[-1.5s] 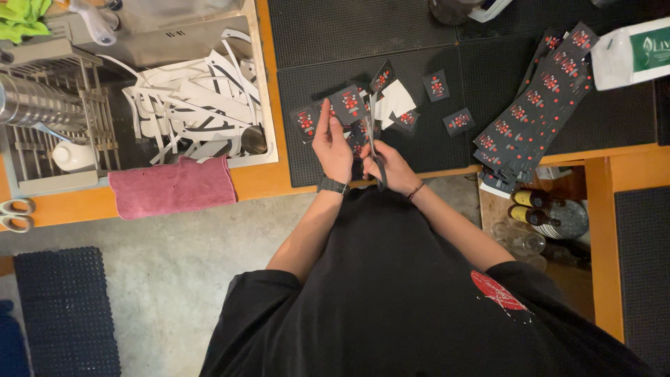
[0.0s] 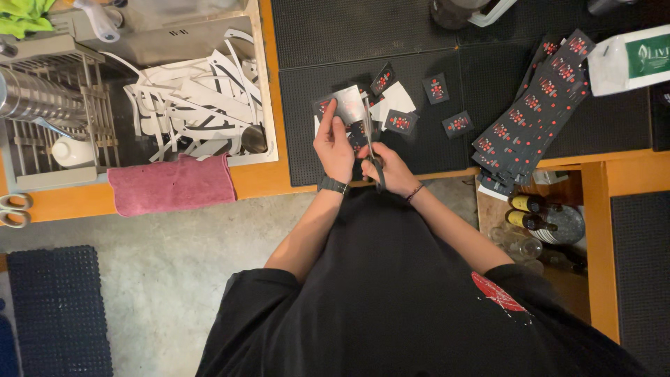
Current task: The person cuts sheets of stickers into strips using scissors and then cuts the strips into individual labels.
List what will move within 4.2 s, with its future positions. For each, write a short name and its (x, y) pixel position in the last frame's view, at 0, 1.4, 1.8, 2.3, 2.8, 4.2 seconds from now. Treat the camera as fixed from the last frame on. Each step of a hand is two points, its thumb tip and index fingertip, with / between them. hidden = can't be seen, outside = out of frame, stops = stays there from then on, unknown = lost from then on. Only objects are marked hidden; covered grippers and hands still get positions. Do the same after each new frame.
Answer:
black-handled scissors: (372, 150) (374, 149) (406, 145) (527, 150) (525, 155) (386, 156)
short black sticker strip with red logos: (339, 107) (348, 116) (356, 97) hidden hidden hidden
black sticker strip with red logos: (533, 104) (533, 104) (533, 104) (533, 104) (538, 100) (331, 119)
left hand: (339, 116)/(333, 99) (357, 123)/(350, 108) (363, 126)/(351, 107) (473, 152)/(475, 131) (500, 142)/(496, 130) (367, 120)/(354, 99)
right hand: (361, 164)/(361, 158) (362, 165)/(368, 162) (390, 159)/(395, 153) (501, 150)/(517, 148) (497, 157)/(506, 155) (375, 172)/(374, 158)

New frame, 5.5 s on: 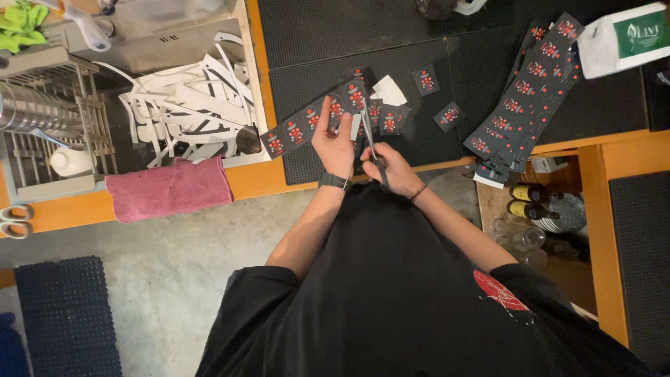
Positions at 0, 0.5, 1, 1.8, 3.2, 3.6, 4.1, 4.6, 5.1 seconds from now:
black sticker strip with red logos: (314, 117) (330, 118) (324, 118) (341, 118) (353, 114) (354, 115) (342, 109) (344, 101) (366, 113)
left hand: (348, 116)/(329, 97) (360, 120)/(351, 104) (363, 123)/(342, 100) (361, 120)/(350, 103) (358, 120)/(350, 105) (360, 120)/(354, 106) (346, 119)/(339, 101) (344, 115)/(333, 101) (360, 125)/(357, 110)

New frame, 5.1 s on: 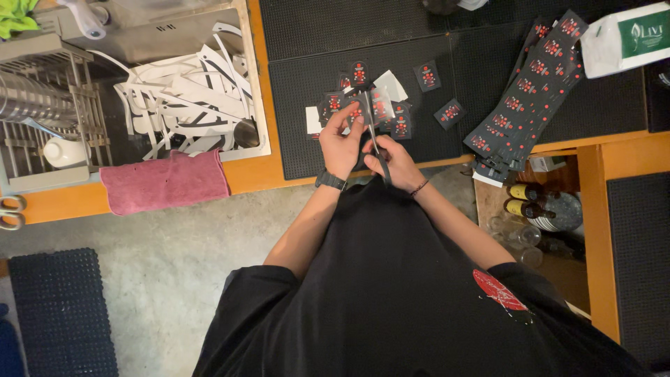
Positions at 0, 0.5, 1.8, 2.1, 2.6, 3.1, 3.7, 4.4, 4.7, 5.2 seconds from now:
black-handled scissors: (374, 140) (376, 137) (510, 147) (480, 141) (446, 141) (437, 145) (479, 132) (478, 120) (483, 121) (488, 124)
black sticker strip with red logos: (527, 86) (527, 86) (540, 87) (519, 87) (501, 85) (497, 83) (496, 91) (495, 77) (496, 74) (493, 81)
small black label with white back: (449, 113) (449, 113) (449, 113) (449, 113) (440, 112) (401, 108) (379, 113) stops
left hand: (360, 119)/(356, 104) (364, 119)/(361, 103) (481, 138)/(476, 131) (458, 124)/(455, 124) (447, 124)/(449, 128) (403, 90)/(408, 91) (442, 119)/(449, 103) (443, 116)/(456, 99) (451, 112)/(458, 104) (448, 121)/(454, 91)
right hand: (365, 159)/(366, 152) (367, 159)/(371, 158) (487, 145)/(492, 142) (458, 147)/(461, 145) (428, 151)/(436, 146) (421, 163)/(422, 154) (469, 130)/(464, 127) (469, 118)/(460, 114) (474, 118)/(464, 113) (475, 121)/(469, 118)

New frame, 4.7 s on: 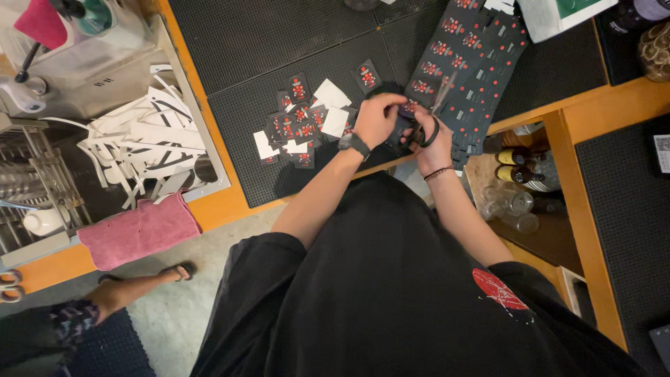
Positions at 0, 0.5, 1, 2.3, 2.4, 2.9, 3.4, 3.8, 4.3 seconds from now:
black-handled scissors: (431, 113) (439, 113) (443, 112) (399, 134) (389, 135) (334, 164) (320, 151) (317, 144) (332, 148)
black sticker strip with red logos: (437, 60) (437, 67) (441, 64) (347, 112) (347, 119) (248, 134) (264, 131) stops
left hand: (399, 109)/(406, 99) (401, 117)/(399, 86) (402, 102)/(398, 87) (365, 136)/(364, 103) (361, 135)/(366, 115) (283, 122)/(274, 104) (296, 129)/(283, 109) (295, 129)/(282, 109) (280, 124)/(271, 107)
right hand: (420, 113)/(412, 108) (424, 115)/(421, 110) (427, 115)/(424, 109) (390, 156)/(382, 147) (384, 159)/(372, 153) (328, 194)/(325, 175) (309, 176)/(312, 160) (311, 172)/(316, 164) (323, 160)/(327, 161)

